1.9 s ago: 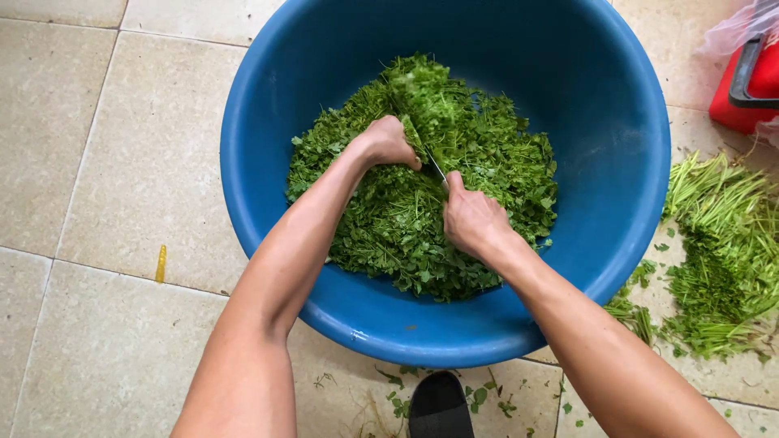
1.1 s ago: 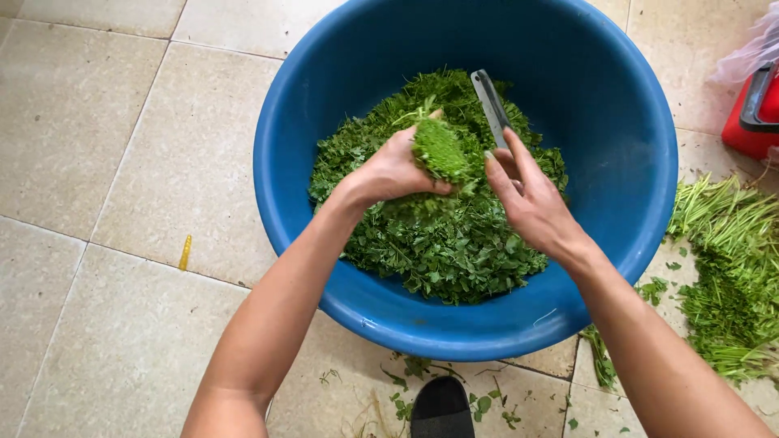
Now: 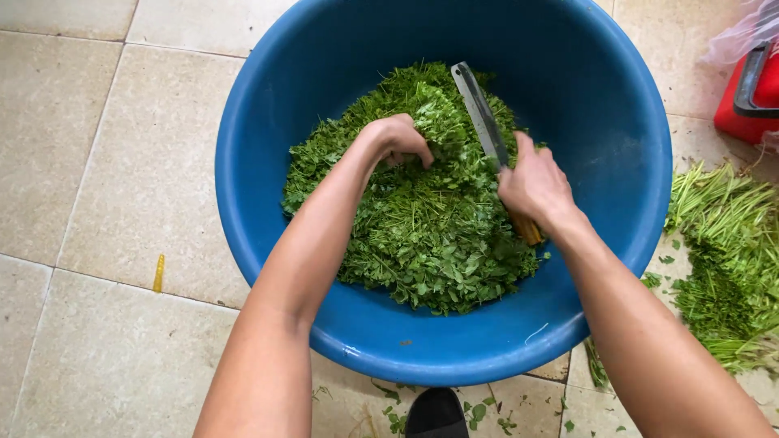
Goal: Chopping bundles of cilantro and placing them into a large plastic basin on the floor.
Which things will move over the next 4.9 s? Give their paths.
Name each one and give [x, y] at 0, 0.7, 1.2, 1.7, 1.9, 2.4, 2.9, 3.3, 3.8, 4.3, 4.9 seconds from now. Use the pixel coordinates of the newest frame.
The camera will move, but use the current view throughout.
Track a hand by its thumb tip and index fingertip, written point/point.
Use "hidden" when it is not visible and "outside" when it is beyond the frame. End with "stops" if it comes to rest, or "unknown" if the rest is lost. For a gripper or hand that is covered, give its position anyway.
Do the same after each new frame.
cleaver with wooden handle: [489, 134] [495, 106] [444, 152] [444, 157] [442, 163] [453, 172] [495, 139] [528, 139] [497, 157] [442, 167] [555, 135]
bunch of cilantro: [438, 125] [435, 131] [441, 128] [441, 132] [433, 127] [373, 107] hidden hidden hidden hidden hidden
left hand: [426, 165]/[412, 157] [414, 172]/[400, 162] [416, 172]/[412, 163] [424, 172]/[418, 158] [422, 170]/[413, 159] [392, 144]/[384, 139] [399, 230]/[375, 165] [393, 184]/[360, 177] [478, 165]/[456, 99] [404, 217]/[447, 144] [371, 180]/[354, 117]
right hand: [502, 157]/[524, 119] [496, 170]/[512, 147] [457, 212]/[467, 187] [458, 213]/[469, 197] [456, 211]/[465, 192] [467, 217]/[476, 199] [522, 194]/[530, 156] [565, 192]/[556, 197] [549, 233]/[519, 212] [502, 225]/[508, 196] [609, 210]/[618, 171]

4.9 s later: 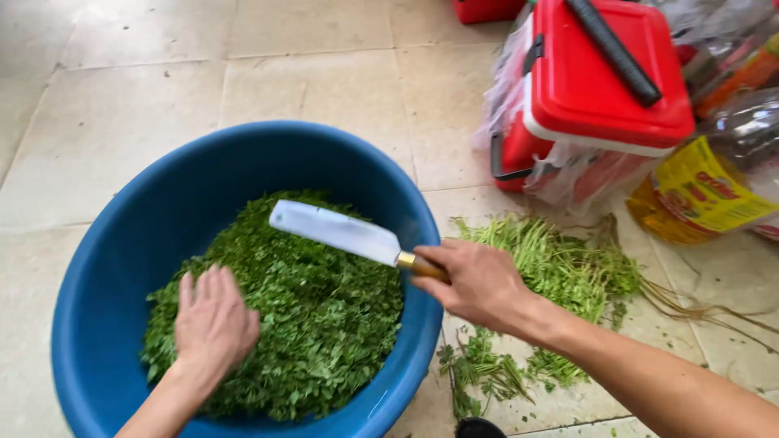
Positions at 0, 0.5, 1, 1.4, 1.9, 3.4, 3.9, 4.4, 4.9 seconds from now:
cleaver with wooden handle: [363, 240] [663, 44] hidden hidden hidden hidden hidden hidden hidden
pile of chopped cilantro: [280, 310] [280, 310] [265, 294] [293, 288] [282, 319] [273, 298] [264, 297] [292, 306] [285, 302]
left hand: [251, 309]/[222, 261] [245, 329]/[230, 286] [316, 337]/[319, 298] [229, 305]/[186, 289] [258, 299]/[247, 273] [173, 272]/[215, 261] [127, 268]/[194, 239] [271, 292]/[280, 277] [192, 301]/[221, 294]
right hand: [416, 282]/[417, 251] [672, 94]/[677, 92] [431, 154]/[417, 132] [306, 221]/[321, 179] [300, 282]/[300, 238] [302, 248]/[306, 244] [302, 224]/[309, 236] [297, 301]/[311, 236] [342, 253]/[331, 239]

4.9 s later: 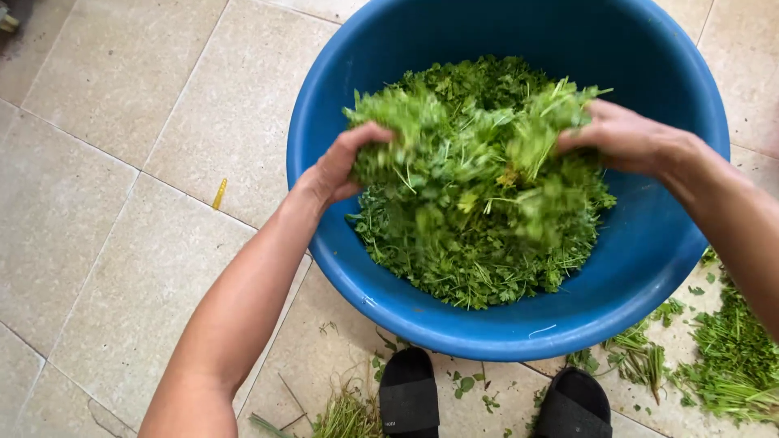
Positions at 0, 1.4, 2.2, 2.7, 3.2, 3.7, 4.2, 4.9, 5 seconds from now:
pile of chopped cilantro: [477, 180] [470, 178] [470, 178] [479, 180] [480, 198] [475, 140] [471, 151] [474, 184] [476, 180]
left hand: [389, 134]/[410, 140] [462, 171]/[454, 140] [453, 200]/[448, 157] [388, 143]/[359, 138] [436, 108]/[442, 103] [424, 91]/[446, 82] [424, 58]/[425, 36] [467, 181]/[448, 132] [459, 172]/[437, 112]
right hand: [551, 155]/[535, 132] [466, 155]/[467, 144] [636, 105]/[643, 94] [545, 88]/[573, 96] [466, 139]/[467, 107] [531, 84]/[511, 61] [514, 68]/[501, 46] [479, 185]/[490, 133] [489, 177]/[481, 118]

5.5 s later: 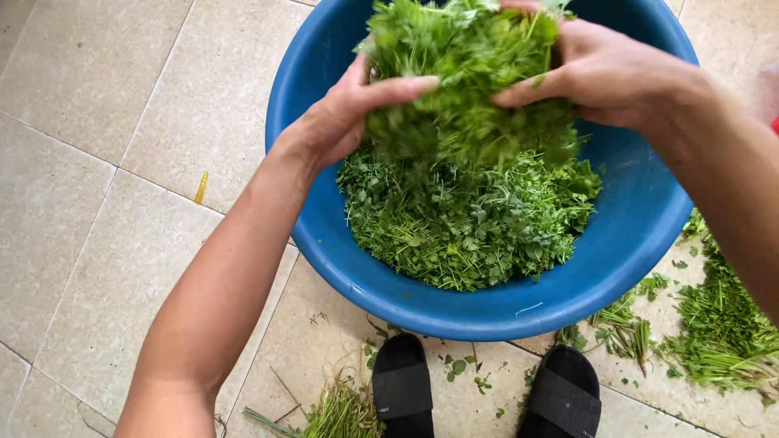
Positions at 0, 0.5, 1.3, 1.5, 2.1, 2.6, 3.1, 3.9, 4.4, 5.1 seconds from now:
pile of chopped cilantro: [467, 146] [471, 168] [478, 151] [471, 141] [459, 161] [467, 126] [466, 156] [462, 163] [456, 154] [483, 164]
left hand: [419, 94]/[414, 33] [387, 146]/[384, 143] [419, 124]/[409, 124] [382, 90]/[406, 98] [470, 187]/[476, 182] [408, 55]/[432, 56] [443, 200]/[441, 219] [355, 56]/[390, 95] [385, 126]/[340, 116] [409, 145]/[390, 155]
right hand: [500, 100]/[473, 28] [522, 97]/[533, 101] [523, 135]/[507, 120] [544, 89]/[531, 91] [470, 219]/[473, 224] [525, 56]/[539, 61] [475, 236]/[491, 237] [485, 108]/[457, 109] [508, 132]/[577, 90] [544, 151]/[528, 138]

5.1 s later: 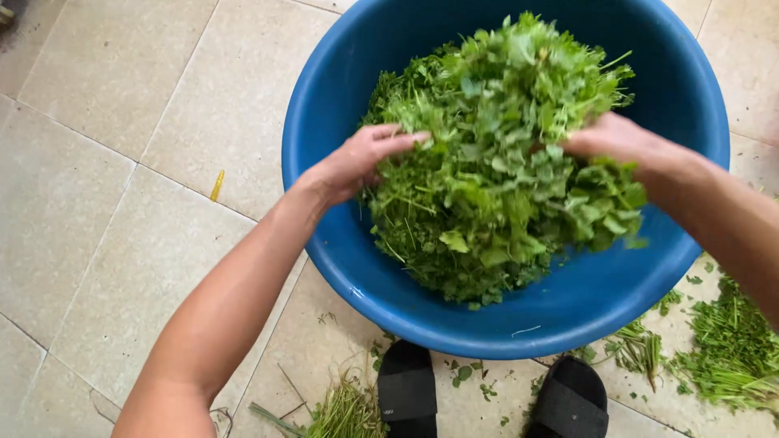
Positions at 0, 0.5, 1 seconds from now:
left hand: [421, 142]/[402, 152] [429, 124]/[423, 90] [454, 157]/[478, 185]
right hand: [555, 149]/[539, 137] [513, 82]/[502, 67] [478, 193]/[523, 171]

